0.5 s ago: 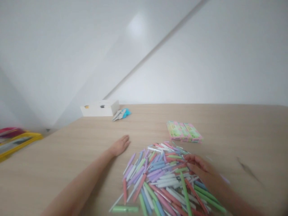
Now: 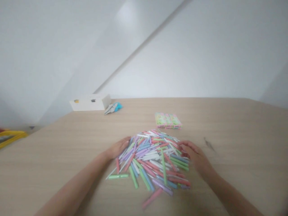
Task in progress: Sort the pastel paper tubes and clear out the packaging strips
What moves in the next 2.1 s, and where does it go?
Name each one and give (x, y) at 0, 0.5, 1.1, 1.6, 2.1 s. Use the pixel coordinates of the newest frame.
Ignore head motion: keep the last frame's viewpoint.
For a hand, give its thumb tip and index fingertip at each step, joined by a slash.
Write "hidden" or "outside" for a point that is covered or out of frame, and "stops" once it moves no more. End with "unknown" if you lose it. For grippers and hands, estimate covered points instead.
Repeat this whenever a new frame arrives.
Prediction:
left hand: (129, 142)/(132, 139) (131, 145)/(133, 141) (131, 144)/(131, 140) (147, 155)/(149, 151) (162, 169)/(161, 161)
right hand: (181, 146)/(178, 147) (185, 158)/(181, 159) (170, 170)/(161, 164) (171, 169)/(160, 165) (166, 177)/(165, 177)

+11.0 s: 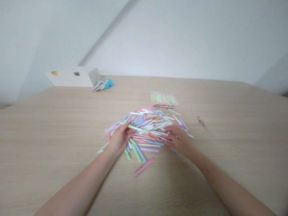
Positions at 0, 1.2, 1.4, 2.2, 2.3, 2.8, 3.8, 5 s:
right hand: (171, 134)/(164, 133) (155, 138)/(151, 136) (154, 138)/(151, 138) (211, 127)/(215, 123) (212, 132)/(215, 128) (214, 140)/(209, 139) (164, 123)/(159, 122) (157, 129)/(156, 129)

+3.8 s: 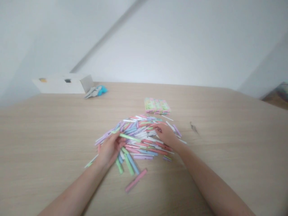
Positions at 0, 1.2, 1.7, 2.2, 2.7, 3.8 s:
right hand: (157, 130)/(152, 129) (151, 136)/(150, 136) (151, 136)/(151, 136) (155, 132)/(154, 135) (150, 132)/(155, 139) (142, 142)/(143, 149)

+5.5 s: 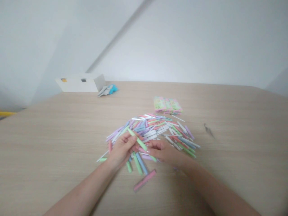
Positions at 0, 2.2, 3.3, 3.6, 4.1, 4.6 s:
light green pen-like tube: (140, 143) (143, 146) (162, 140) (161, 138) (156, 142) (150, 151)
left hand: (138, 137)/(140, 137) (142, 140)/(143, 141) (138, 138)/(139, 137) (140, 141)/(142, 138) (139, 141)/(143, 137) (146, 144)/(147, 139)

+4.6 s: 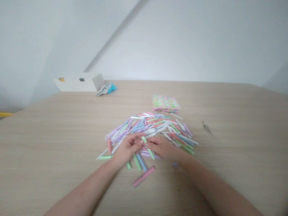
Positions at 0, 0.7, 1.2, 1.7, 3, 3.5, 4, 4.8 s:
light green pen-like tube: (148, 148) (138, 137) (137, 138) (138, 149) (135, 150) stops
left hand: (145, 141)/(146, 136) (134, 132)/(134, 130) (134, 132)/(133, 129) (143, 137)/(144, 134) (142, 137)/(141, 138) stops
right hand: (145, 143)/(149, 151) (153, 146)/(153, 148) (153, 143)/(156, 146) (153, 137)/(155, 142) (160, 138)/(164, 144) (161, 142)/(161, 144) (159, 142)/(158, 144) (152, 151)/(154, 153)

